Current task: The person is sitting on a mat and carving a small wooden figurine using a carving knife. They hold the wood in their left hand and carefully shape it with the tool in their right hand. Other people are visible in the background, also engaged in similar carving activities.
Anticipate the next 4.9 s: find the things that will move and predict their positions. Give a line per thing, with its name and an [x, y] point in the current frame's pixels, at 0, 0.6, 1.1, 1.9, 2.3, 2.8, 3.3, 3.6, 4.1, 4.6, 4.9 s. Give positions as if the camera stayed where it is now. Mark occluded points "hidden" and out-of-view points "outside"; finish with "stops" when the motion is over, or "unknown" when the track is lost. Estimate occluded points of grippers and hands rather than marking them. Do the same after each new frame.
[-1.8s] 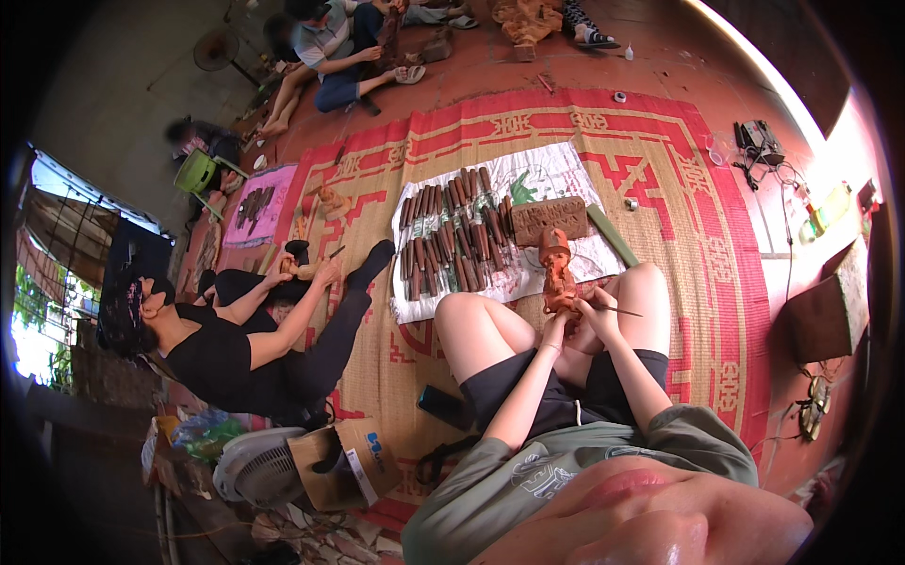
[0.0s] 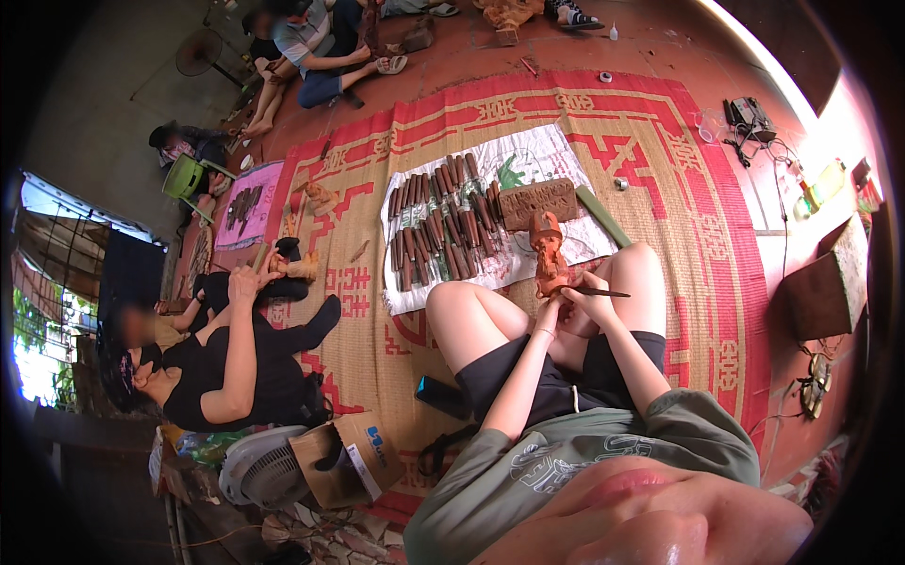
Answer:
dark metal carving knife: [597, 291] [597, 291] [599, 296] [600, 303] [595, 300] [585, 312] stops

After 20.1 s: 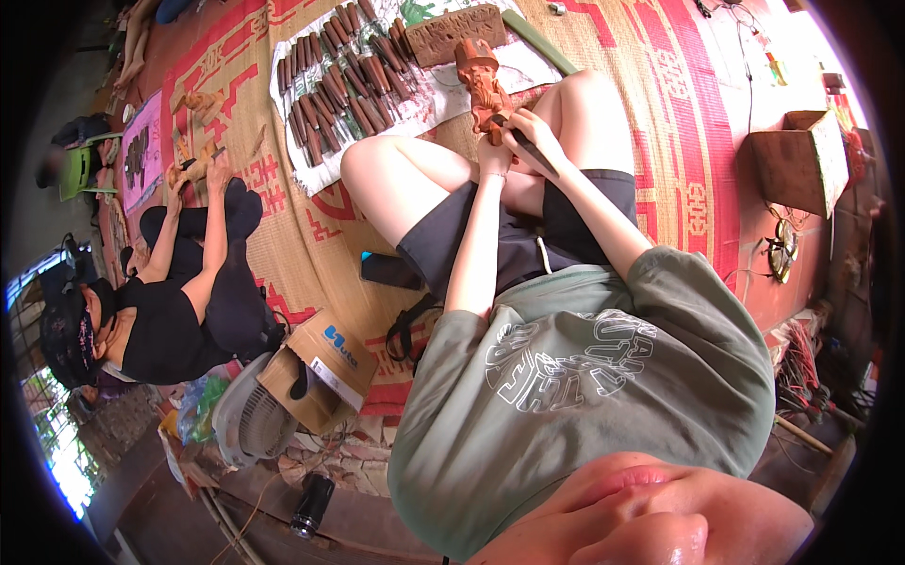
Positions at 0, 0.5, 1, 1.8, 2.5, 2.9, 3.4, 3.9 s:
dark metal carving knife: [530, 150] [539, 146] [528, 152] [531, 137] [564, 137] [555, 140] [537, 148] [535, 149]

